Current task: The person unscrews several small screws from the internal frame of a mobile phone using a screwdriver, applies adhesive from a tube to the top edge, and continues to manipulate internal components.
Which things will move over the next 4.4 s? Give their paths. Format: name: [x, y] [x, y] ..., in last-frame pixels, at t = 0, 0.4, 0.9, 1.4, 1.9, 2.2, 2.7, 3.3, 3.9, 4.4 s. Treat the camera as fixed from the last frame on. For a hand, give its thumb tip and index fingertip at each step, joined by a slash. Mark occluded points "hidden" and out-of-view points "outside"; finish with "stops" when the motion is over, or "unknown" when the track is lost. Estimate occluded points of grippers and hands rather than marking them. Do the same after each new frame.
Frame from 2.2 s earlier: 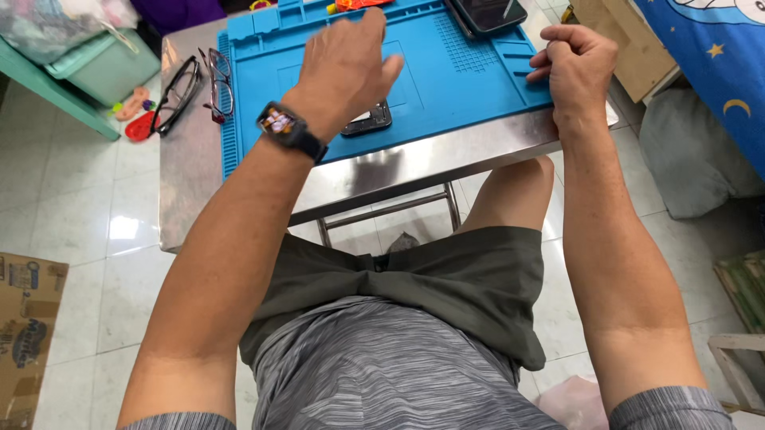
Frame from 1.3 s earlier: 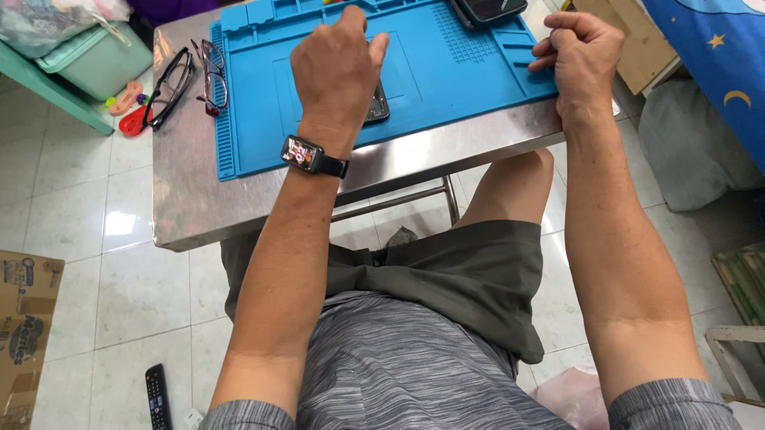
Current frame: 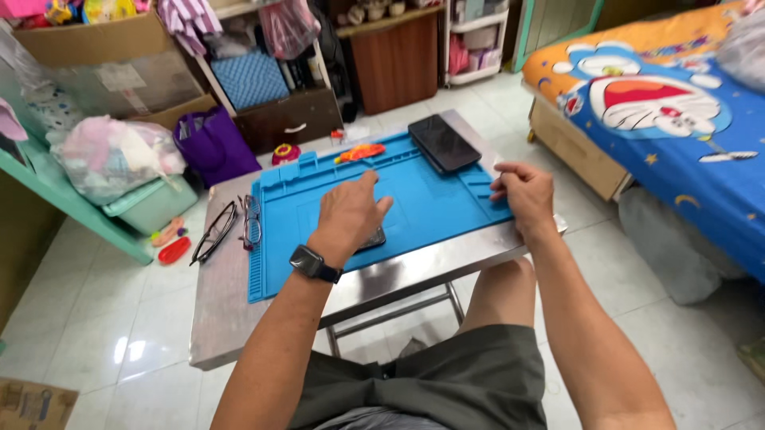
left hand: [381, 200]/[373, 184] [377, 207]/[380, 191] [381, 222]/[400, 203] [387, 197]/[379, 182] [366, 198]/[375, 189] [364, 192]/[360, 198] [360, 204]/[368, 199] [312, 224]/[308, 199] stops
right hand: [504, 178]/[495, 166] [504, 177]/[496, 167] [504, 188]/[495, 175] [506, 177]/[495, 168] [504, 177]/[492, 168] [504, 178]/[492, 168] [502, 177]/[491, 171] [500, 171]/[496, 176] [500, 176]/[498, 176] [499, 178]/[497, 183]

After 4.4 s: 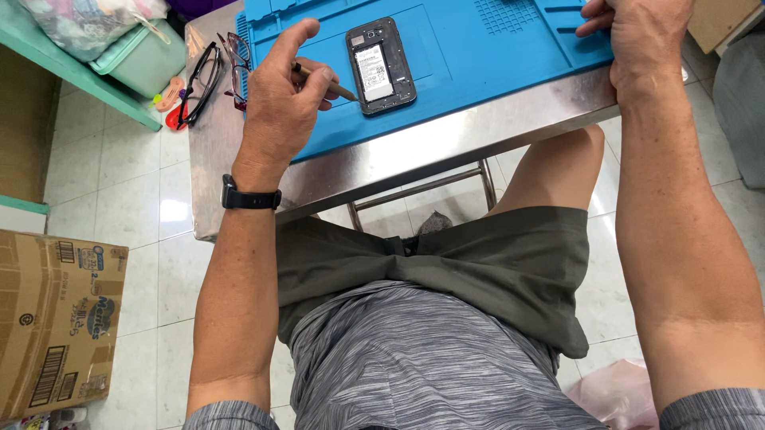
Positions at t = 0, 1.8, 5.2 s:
bronze precision screwdriver: [325, 81] [353, 75] hidden
left hand: [326, 71]/[319, 26] [346, 29]/[335, 48] unknown
right hand: outside/[600, 1] outside [635, 149]/[633, 164]

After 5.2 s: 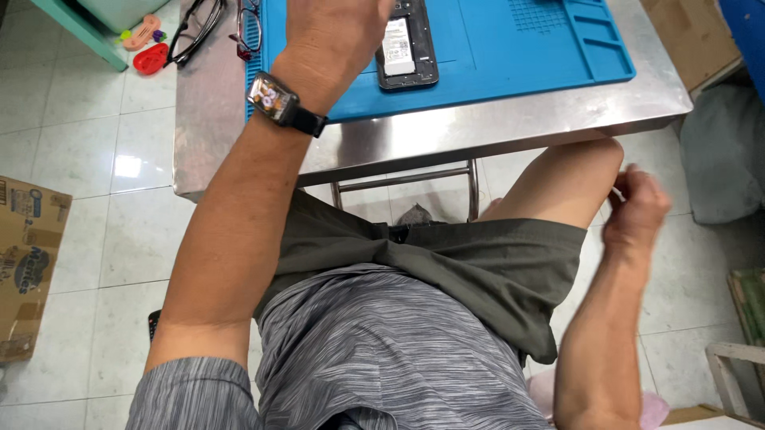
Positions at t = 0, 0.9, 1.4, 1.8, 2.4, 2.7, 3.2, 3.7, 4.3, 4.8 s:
right hand: [629, 170]/[625, 184] [515, 30]/[540, 58] [508, 30]/[520, 49] [510, 29]/[521, 58] [512, 30]/[523, 58] [508, 24]/[519, 55] [506, 22]/[518, 53] [509, 23]/[525, 53] [511, 18]/[524, 48] [512, 16]/[526, 50]

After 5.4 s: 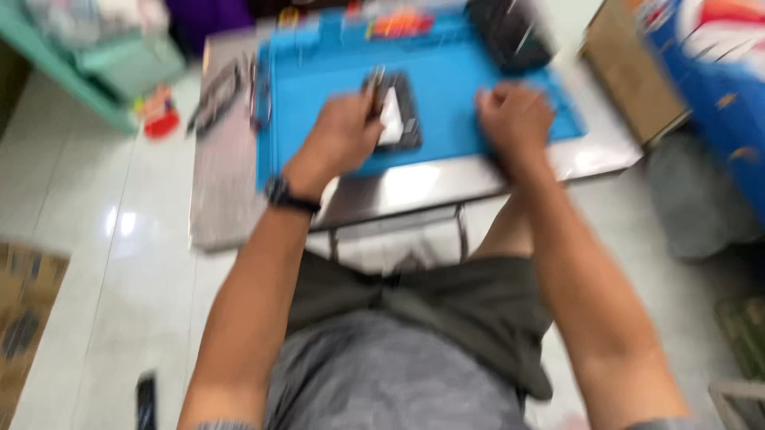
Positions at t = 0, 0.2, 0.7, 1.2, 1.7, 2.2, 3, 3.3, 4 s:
bronze precision screwdriver: [375, 98] [376, 113] [377, 122] [393, 93] outside [381, 52] [376, 76] [372, 78] [360, 74]
left hand: [379, 123]/[368, 124] [382, 129]/[375, 133] [385, 141]/[384, 139] [393, 110]/[389, 119] [434, 205]/[443, 201] [428, 202]/[438, 206] [397, 203]/[368, 144] stops
right hand: [482, 95]/[491, 113] [479, 103]/[487, 119] [472, 113]/[480, 133] [381, 87]/[384, 77] outside [380, 39]/[385, 17] [381, 59]/[380, 58] [377, 62]/[376, 60] [362, 63]/[357, 56]

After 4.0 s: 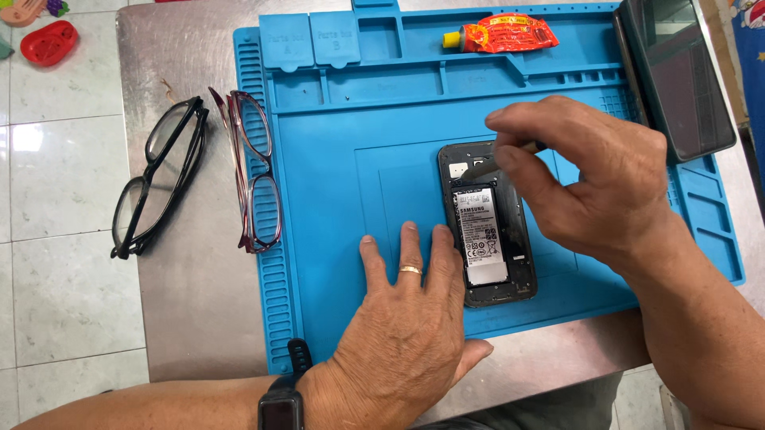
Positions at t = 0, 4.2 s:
bronze precision screwdriver: [493, 164] [468, 170]
left hand: [488, 352]/[457, 246] [406, 228]/[400, 225]
right hand: [500, 138]/[495, 126] [428, 162]/[439, 106]

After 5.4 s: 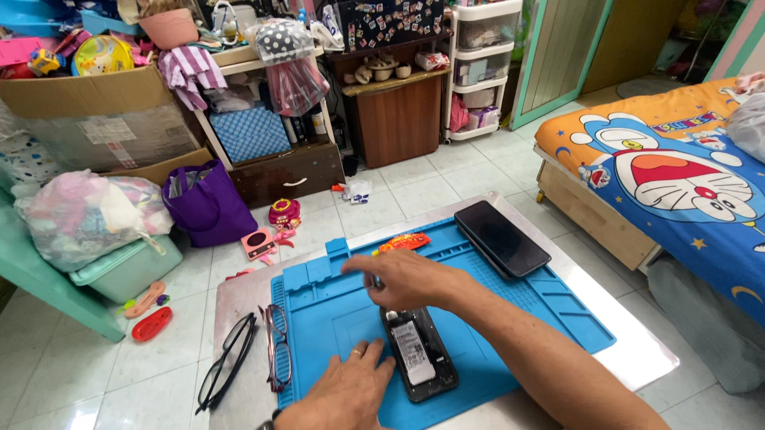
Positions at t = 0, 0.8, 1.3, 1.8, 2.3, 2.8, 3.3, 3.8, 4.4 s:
left hand: outside/[394, 361] outside/[394, 374] outside/[393, 380] stops
right hand: [375, 291]/[342, 271] [376, 290]/[351, 271] [373, 296]/[345, 279] [367, 300]/[349, 280] [375, 295]/[346, 284] [367, 302]/[346, 275] [375, 299]/[348, 282] [366, 302]/[351, 281] [365, 304]/[357, 276]

